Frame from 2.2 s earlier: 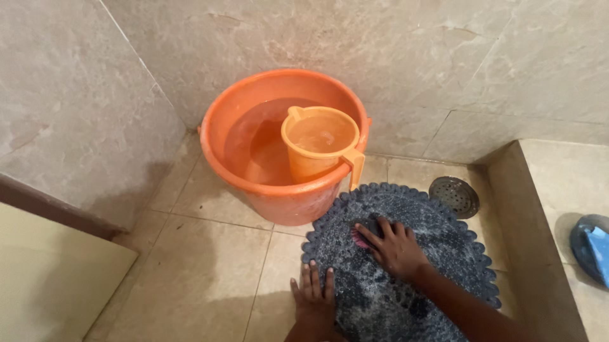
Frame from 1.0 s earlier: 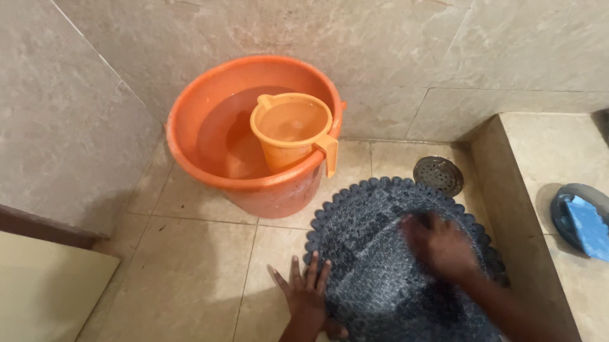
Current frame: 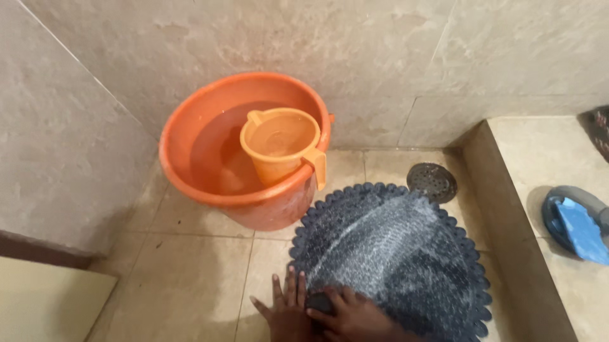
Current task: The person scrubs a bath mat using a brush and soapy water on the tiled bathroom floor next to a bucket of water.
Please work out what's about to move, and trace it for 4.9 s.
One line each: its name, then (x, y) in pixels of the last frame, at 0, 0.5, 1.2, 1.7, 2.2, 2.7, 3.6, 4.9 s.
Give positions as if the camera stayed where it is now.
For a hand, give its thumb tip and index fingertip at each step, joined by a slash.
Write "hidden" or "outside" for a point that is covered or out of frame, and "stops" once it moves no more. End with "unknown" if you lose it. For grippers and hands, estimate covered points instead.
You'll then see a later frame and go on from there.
black scrub brush with pink bristles: (321, 303) (317, 280) (313, 252) (305, 243) (331, 211) (391, 182) (303, 245) (337, 306)
left hand: (319, 301)/(301, 264) (323, 302)/(302, 263) (298, 287)/(296, 270) (299, 284)/(297, 267) (300, 282)/(298, 266) (302, 284)/(299, 264) (307, 292)/(301, 269) outside/(298, 271)
right hand: (326, 323)/(318, 298) (320, 301)/(315, 278) (313, 265)/(318, 241) (305, 266)/(305, 242) (331, 229)/(346, 211) (387, 184)/(403, 177) (300, 264)/(298, 240) (355, 331)/(329, 320)

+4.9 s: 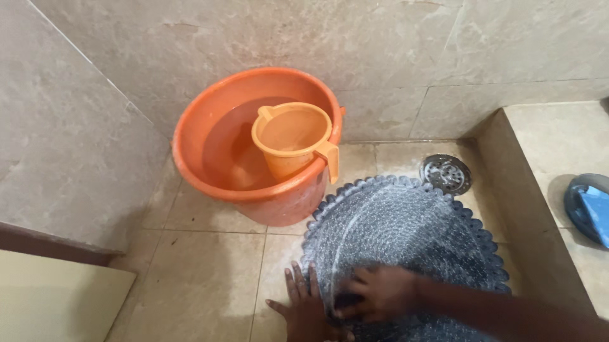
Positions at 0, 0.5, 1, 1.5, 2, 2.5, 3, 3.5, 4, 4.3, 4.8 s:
round dark blue-grey scalloped bath mat: (404, 258) (401, 256) (397, 259) (397, 258) (400, 255) (401, 254) (400, 254) (399, 255) (400, 252) stops
black scrub brush with pink bristles: (348, 300) (339, 303) (343, 187) (428, 222) (372, 277) (329, 288) (363, 224) (445, 182) (399, 188) (368, 198) (436, 174)
left hand: (350, 339)/(307, 267) (349, 338)/(305, 267) (343, 333)/(305, 265) (318, 304)/(309, 265) (311, 294)/(311, 270) (313, 283)/(310, 265) (305, 293)/(307, 270) (308, 283)/(311, 262) (310, 287)/(312, 262) (307, 279)/(309, 260) (306, 279)/(308, 258)
right hand: (367, 325)/(341, 315) (346, 326)/(328, 298) (341, 209)/(343, 189) (426, 242)/(416, 218) (378, 302)/(356, 285) (337, 306)/(329, 281) (360, 231)/(372, 234) (429, 191)/(440, 180) (387, 192)/(403, 204) (363, 212)/(375, 209) (416, 178)/(428, 173)

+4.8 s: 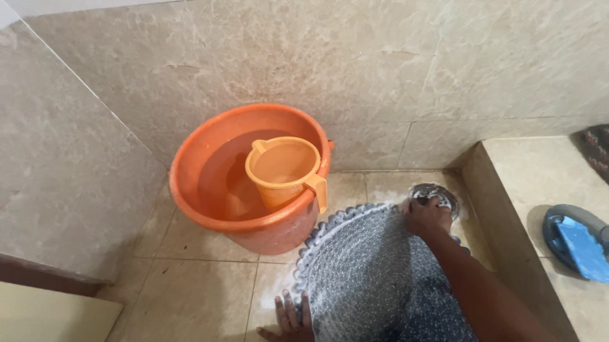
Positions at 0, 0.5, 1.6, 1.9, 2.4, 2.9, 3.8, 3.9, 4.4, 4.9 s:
round dark blue-grey scalloped bath mat: (388, 277) (396, 272) (392, 275) (390, 277) (395, 283) (397, 284) (400, 280) (401, 282) stops
black scrub brush with pink bristles: (422, 202) (326, 245) (338, 333) (402, 257) (340, 324) (344, 242) (334, 262) (323, 295) (366, 259) (434, 235)
left hand: (301, 310)/(303, 288) (303, 309)/(302, 291) (299, 309)/(302, 287) (301, 319)/(304, 293) (303, 320)/(305, 292) outside/(306, 300) (307, 313)/(308, 292) (309, 317)/(308, 298) (308, 324)/(307, 297) (312, 336)/(305, 300)
right hand: (403, 207)/(415, 201) (319, 256)/(331, 240) (343, 315)/(352, 282) (404, 265)/(422, 254) (351, 298)/(359, 279) (340, 256)/(356, 241) (331, 276)/(337, 255) (327, 318)/(316, 290) (366, 274)/(377, 259) (424, 248)/(427, 220)

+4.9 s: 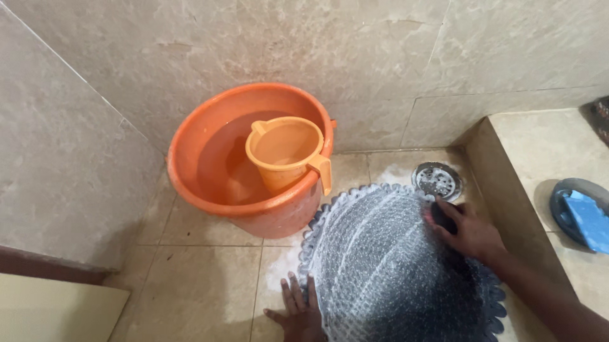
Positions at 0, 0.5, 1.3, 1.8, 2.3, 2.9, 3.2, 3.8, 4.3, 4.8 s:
black scrub brush with pink bristles: (440, 217) (419, 225) (452, 305) (397, 222) (360, 244) (370, 231) (378, 221) (398, 207) (421, 190) (322, 247)
left hand: (316, 316)/(308, 281) (325, 336)/(303, 262) (338, 305)/(325, 269) (317, 303)/(311, 287) (315, 306)/(309, 291) (311, 303)/(305, 295) (311, 306)/(306, 295) (310, 306)/(306, 295) (308, 309)/(305, 291) (318, 308)/(308, 293)
right hand: (430, 229)/(433, 202) (414, 243)/(426, 208) (443, 315)/(467, 289) (386, 222)/(394, 218) (367, 260)/(362, 241) (364, 241)/(366, 223) (375, 239)/(384, 223) (387, 214)/(401, 200) (400, 196)/(409, 185) (317, 261)/(319, 243)

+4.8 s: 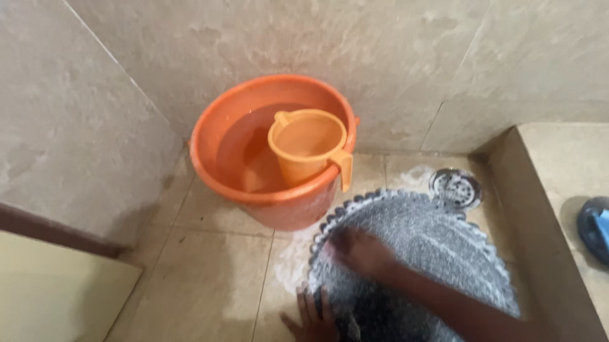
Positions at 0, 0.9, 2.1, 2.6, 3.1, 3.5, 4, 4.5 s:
black scrub brush with pink bristles: (339, 243) (402, 195) (430, 183) (358, 226) (348, 315) (435, 224) (451, 207) (403, 215)
right hand: (333, 257)/(335, 238) (388, 204)/(397, 195) (403, 186)/(416, 186) (354, 233)/(363, 240) (349, 323)/(332, 307) (423, 227)/(440, 223) (433, 209)/(447, 196) (391, 219)/(406, 233)

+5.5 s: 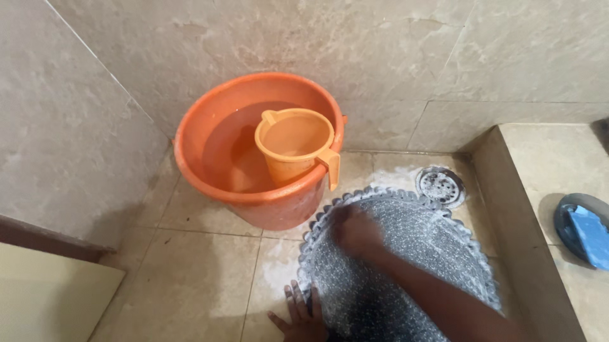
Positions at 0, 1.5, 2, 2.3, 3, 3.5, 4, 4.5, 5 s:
round dark blue-grey scalloped bath mat: (400, 266) (394, 269) (397, 272) (402, 269) (410, 275) stops
black scrub brush with pink bristles: (341, 219) (392, 217) (458, 287) (414, 271) (373, 269) (371, 263) (333, 269) (333, 248) (425, 204)
left hand: (317, 311)/(312, 287) (344, 306)/(330, 294) (337, 264)/(350, 236) (339, 295)/(326, 276) (334, 295)/(323, 267) (329, 303)/(327, 290) (331, 304)/(329, 291) stops
right hand: (337, 230)/(352, 220) (390, 234)/(395, 200) (458, 298)/(460, 275) (413, 287)/(422, 252) (368, 298)/(360, 261) (370, 283)/(359, 260) (338, 305)/(323, 282) (329, 259)/(329, 247) (410, 214)/(414, 201)

